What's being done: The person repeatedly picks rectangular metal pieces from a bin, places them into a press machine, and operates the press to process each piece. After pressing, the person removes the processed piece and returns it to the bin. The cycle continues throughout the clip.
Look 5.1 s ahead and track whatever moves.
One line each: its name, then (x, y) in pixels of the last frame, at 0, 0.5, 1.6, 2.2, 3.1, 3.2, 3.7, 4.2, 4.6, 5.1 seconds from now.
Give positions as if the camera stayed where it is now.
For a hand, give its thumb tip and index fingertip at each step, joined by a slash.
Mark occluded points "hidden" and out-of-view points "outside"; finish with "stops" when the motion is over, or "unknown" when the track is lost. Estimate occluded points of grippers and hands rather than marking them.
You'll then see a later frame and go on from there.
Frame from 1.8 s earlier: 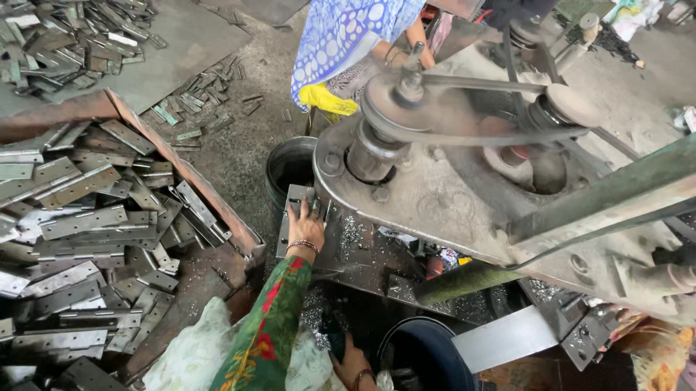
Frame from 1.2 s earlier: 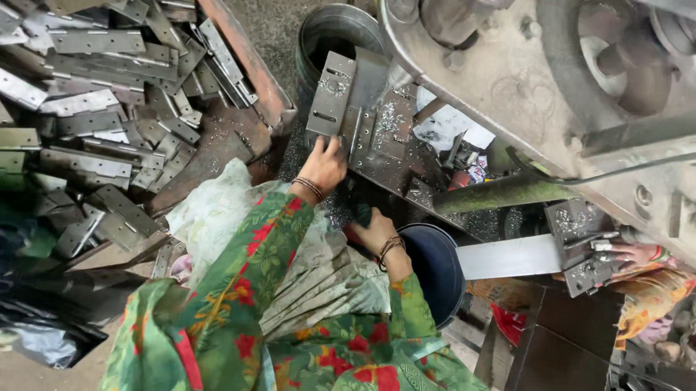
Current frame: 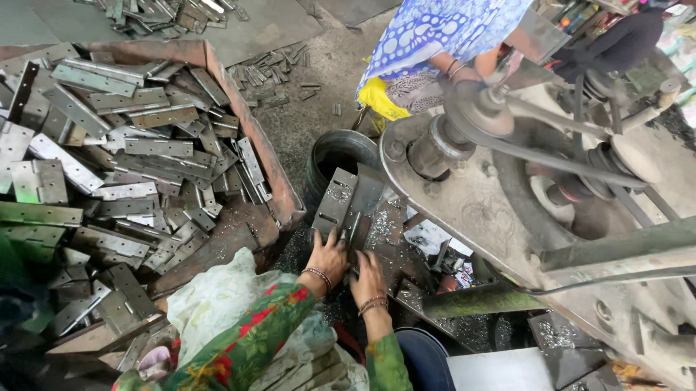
press lever with dark green grip: (329, 315) (338, 320) (337, 334) (340, 330) (378, 302) (379, 300) (377, 301) (369, 307) (362, 311) (355, 308)
steel hinge: (353, 235) (358, 227) (365, 207) (370, 198) (378, 198) stops
steel hinge: (128, 293) (128, 293) (128, 293) (128, 293) (128, 293) (139, 289) (169, 277) (201, 250) (229, 230) (354, 240)
left hand: (346, 265)/(342, 248) (351, 254)/(348, 242) (356, 233)/(352, 224) (355, 226)/(354, 214) (200, 273)/(177, 257) (182, 297)/(147, 292) (201, 281)/(192, 296) (236, 253)/(220, 256) (246, 244)/(241, 238) (331, 248)/(328, 233)
right hand: (351, 274)/(359, 251) (332, 337)/(352, 324) (327, 335)/(351, 322) (331, 329)/(350, 320) (368, 312)/(387, 295) (370, 316)/(391, 306) (367, 316)/(392, 303) (358, 324)/(380, 310) (352, 325)/(373, 310) (346, 320)/(362, 309)

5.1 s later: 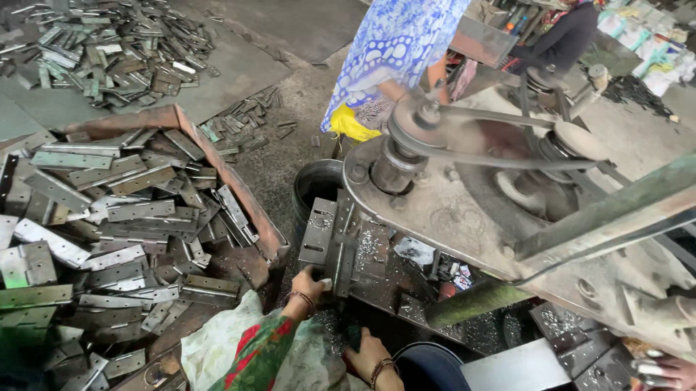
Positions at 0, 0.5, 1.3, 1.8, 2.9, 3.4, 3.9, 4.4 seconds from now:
press lever with dark green grip: (352, 335) (349, 333) (346, 345) (339, 353) (337, 354) (344, 341) (337, 358) (349, 335)
steel hinge: (339, 267) (339, 252) (336, 244) (335, 235) (332, 230) (333, 219) (336, 226) (344, 229)
left hand: (322, 279)/(317, 265) (333, 284)/(328, 270) (332, 272)/(326, 263) (332, 264)/(327, 257) (329, 265)/(326, 256) (331, 252)/(328, 240) (328, 252)/(328, 243) (330, 265)/(330, 253)
right hand: (346, 349)/(361, 334) (339, 345)/(361, 331) (337, 351)/(359, 336) (331, 360)/(353, 343) (330, 358)/(353, 343) (337, 347)/(354, 337) (328, 359)/(351, 342) (343, 340)/(358, 337)

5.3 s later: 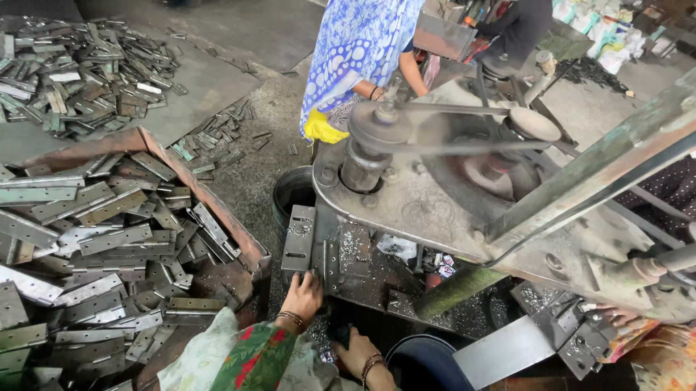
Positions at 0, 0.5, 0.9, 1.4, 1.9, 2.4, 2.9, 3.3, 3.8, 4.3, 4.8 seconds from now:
press lever with dark green grip: (341, 335) (341, 339) (340, 342) (340, 346) (341, 345) (343, 351) (336, 352) (337, 357) (349, 349) (354, 338) (344, 337)
steel hinge: (324, 264) (349, 282) (331, 266) (326, 253) (325, 250) (330, 246) (325, 235) (324, 233) (329, 222) stops
steel hinge: (194, 311) (194, 311) (194, 311) (194, 311) (194, 311) (194, 311) (194, 311) (194, 311) (194, 311) (189, 300) (195, 290)
left hand: (315, 298)/(317, 282) (319, 277)/(321, 266) (321, 285)/(319, 262) (323, 284)/(317, 274) (324, 271)/(315, 264) (329, 280)/(321, 264) (326, 270)/(318, 257) (324, 259)/(316, 245) (304, 262)/(304, 245) (209, 314)/(212, 301) (200, 297)/(187, 279)
right hand: (335, 345)/(352, 335) (358, 293)/(363, 289) (339, 296)/(343, 279) (332, 359)/(353, 337) (334, 359)/(354, 341) (336, 356)/(356, 336) (326, 361)/(346, 340) (330, 361)/(351, 342) (338, 353)/(357, 338) (348, 351)/(361, 334) (341, 351)/(356, 334)

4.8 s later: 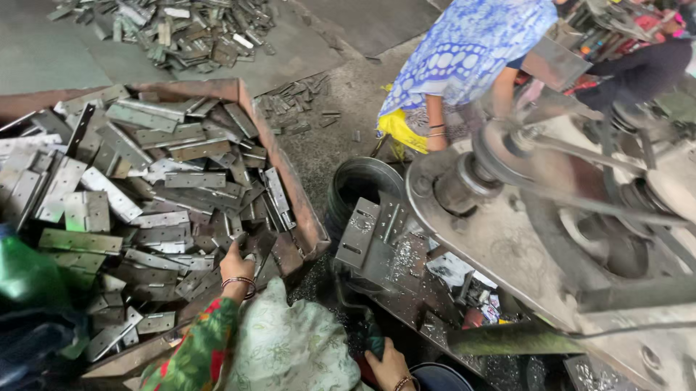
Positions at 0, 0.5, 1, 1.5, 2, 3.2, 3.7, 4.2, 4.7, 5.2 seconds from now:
press lever with dark green grip: (373, 339) (375, 339) (375, 338) (369, 351) (362, 358) (359, 354) (371, 338) (373, 342) stops
steel hinge: (252, 250) (388, 264) (393, 243) (397, 246) (389, 247) (386, 231) (383, 240) (378, 267) (401, 284) (385, 262)
left hand: (250, 256)/(242, 235) (377, 300)/(380, 274) (368, 286)/(386, 267) (380, 276)/(375, 260) (369, 268)/(369, 256) (373, 248)/(375, 234) (367, 276)/(364, 266) (359, 299)/(362, 283) (377, 272)/(385, 262) (371, 285)/(370, 264)
right hand: (367, 352)/(385, 340) (369, 351)/(385, 337) (365, 351)/(386, 338) (360, 357)/(384, 337) (349, 360)/(374, 342) (350, 354)/(374, 336) (365, 350)/(380, 340) (366, 353)/(384, 339) (402, 298)/(411, 289) (383, 296)/(390, 280)

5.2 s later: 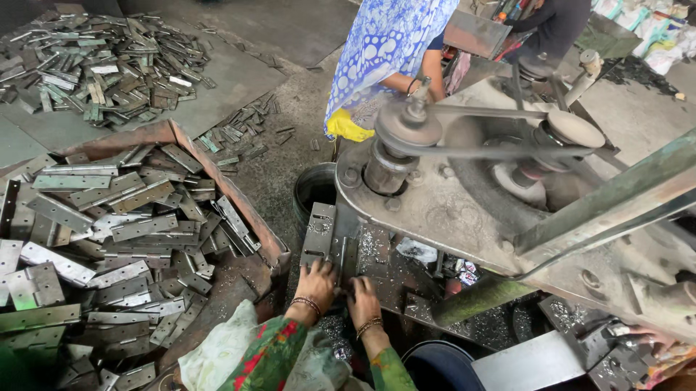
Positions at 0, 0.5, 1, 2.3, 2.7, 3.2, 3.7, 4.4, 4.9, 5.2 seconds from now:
press lever with dark green grip: (350, 346) (350, 347) (351, 342) (350, 348) (358, 353) (368, 337) (372, 338) (355, 339) stops
steel hinge: (344, 262) (342, 249) (338, 244) (338, 227) (347, 223) (347, 223) (347, 223) (347, 223) hidden hidden
steel hinge: (115, 318) (115, 318) (115, 318) (115, 318) (115, 318) (115, 318) (102, 295) (250, 263) (345, 244) (342, 245)
left hand: (335, 287)/(331, 268) (336, 281)/(333, 263) (336, 266)/(328, 257) (336, 257)/(330, 246) (341, 257)/(334, 239) (194, 316)/(194, 302) (151, 309)/(155, 299) (249, 271)/(261, 244) (338, 276)/(331, 260) (335, 288)/(331, 272)
right hand: (350, 296)/(353, 278) (344, 359)/(365, 338) (343, 354)/(365, 339) (341, 357)/(362, 339) (341, 358)/(361, 337) (357, 350)/(374, 330) (361, 353)/(377, 331) (350, 354)/(363, 342) (346, 349)/(364, 336) (345, 348)/(363, 335)

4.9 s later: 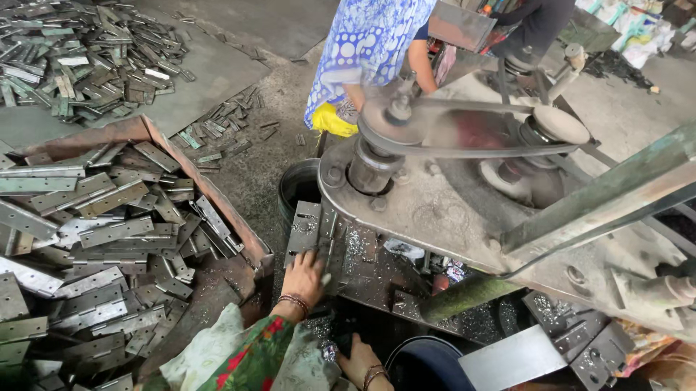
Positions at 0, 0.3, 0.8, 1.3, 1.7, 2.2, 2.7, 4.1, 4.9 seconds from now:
press lever with dark green grip: (344, 342) (342, 340) (338, 346) (336, 355) (338, 340) (339, 354) (335, 365) (338, 342) hidden
steel hinge: (329, 250) (327, 251) (318, 244) (315, 243) (312, 240) (317, 243) (321, 237) (316, 269) (349, 283)
left hand: (326, 280)/(319, 263) (323, 292)/(319, 276) (326, 285)/(321, 264) (320, 267)/(317, 257) (321, 274)/(317, 265) (324, 276)/(320, 264) (325, 266)/(322, 259) (312, 302)/(313, 288) (322, 277)/(320, 254)
right hand: (336, 355)/(354, 340) (335, 355)/(353, 340) (329, 363)/(349, 339) (328, 363)/(350, 342) (332, 354)/(352, 334) (333, 361)/(354, 344) (324, 372)/(345, 355) (330, 354)/(348, 340) (368, 296)/(377, 288)

